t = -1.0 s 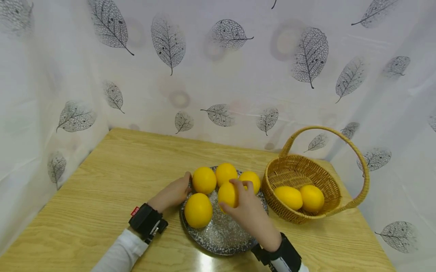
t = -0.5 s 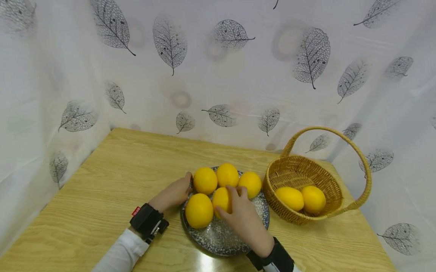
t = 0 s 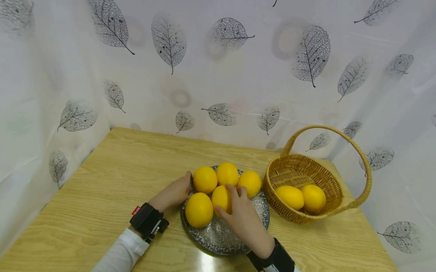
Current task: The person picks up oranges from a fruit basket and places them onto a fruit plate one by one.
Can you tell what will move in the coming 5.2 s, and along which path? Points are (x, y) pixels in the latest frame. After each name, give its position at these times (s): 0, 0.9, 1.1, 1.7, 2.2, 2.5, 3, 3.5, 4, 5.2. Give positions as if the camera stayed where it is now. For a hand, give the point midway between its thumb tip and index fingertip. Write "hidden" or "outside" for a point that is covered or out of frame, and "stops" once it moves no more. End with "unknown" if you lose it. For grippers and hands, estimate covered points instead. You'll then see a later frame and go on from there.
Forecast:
right hand: (221, 197) (221, 197) (222, 198) (221, 198) (222, 197) (222, 195) (223, 193) (231, 184) (247, 173) (283, 166)

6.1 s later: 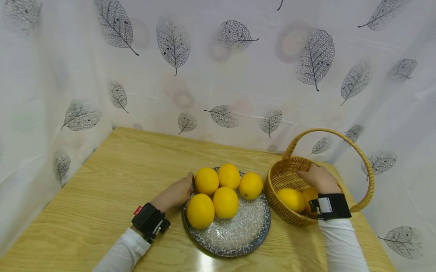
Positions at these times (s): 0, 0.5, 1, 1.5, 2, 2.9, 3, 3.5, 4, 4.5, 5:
orange: (314, 200) (314, 200) (314, 200) (315, 201) (314, 200) (313, 198) (313, 198) (314, 195) (313, 191) (310, 186) (286, 189)
right hand: (305, 171) (309, 176) (309, 182) (307, 186) unknown

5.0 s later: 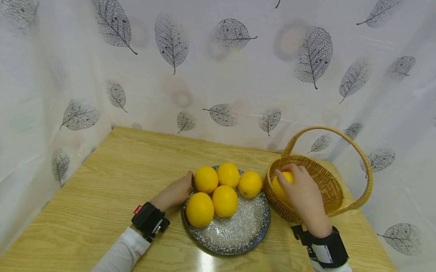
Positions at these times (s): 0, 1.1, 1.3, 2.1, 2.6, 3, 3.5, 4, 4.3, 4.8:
orange: (285, 186) (254, 194) (252, 196) (250, 202) (250, 205) stops
right hand: (279, 171) (243, 187) (241, 189) (236, 198) (238, 199) (238, 199) (238, 204) stops

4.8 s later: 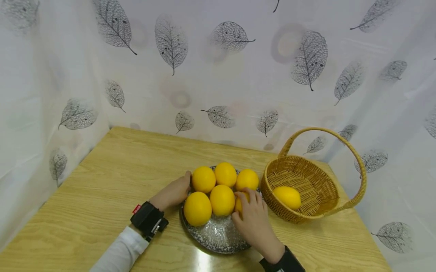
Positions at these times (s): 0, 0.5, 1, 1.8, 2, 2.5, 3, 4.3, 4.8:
right hand: (235, 203) (235, 203) (235, 204) (238, 200) (243, 197) (262, 180) (275, 178) (275, 191) (275, 192)

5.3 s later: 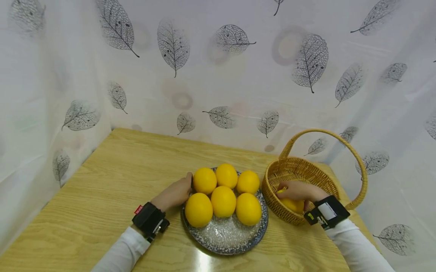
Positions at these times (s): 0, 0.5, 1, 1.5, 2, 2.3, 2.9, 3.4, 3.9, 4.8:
oval orange: (291, 199) (291, 197) (290, 194) (289, 192) (288, 193) (284, 197) (255, 203) (228, 220) (220, 229) (218, 231)
right hand: (277, 194) (277, 189) (276, 186) (277, 184) (276, 184) (271, 186) (247, 196) (219, 220) (208, 230) (209, 230)

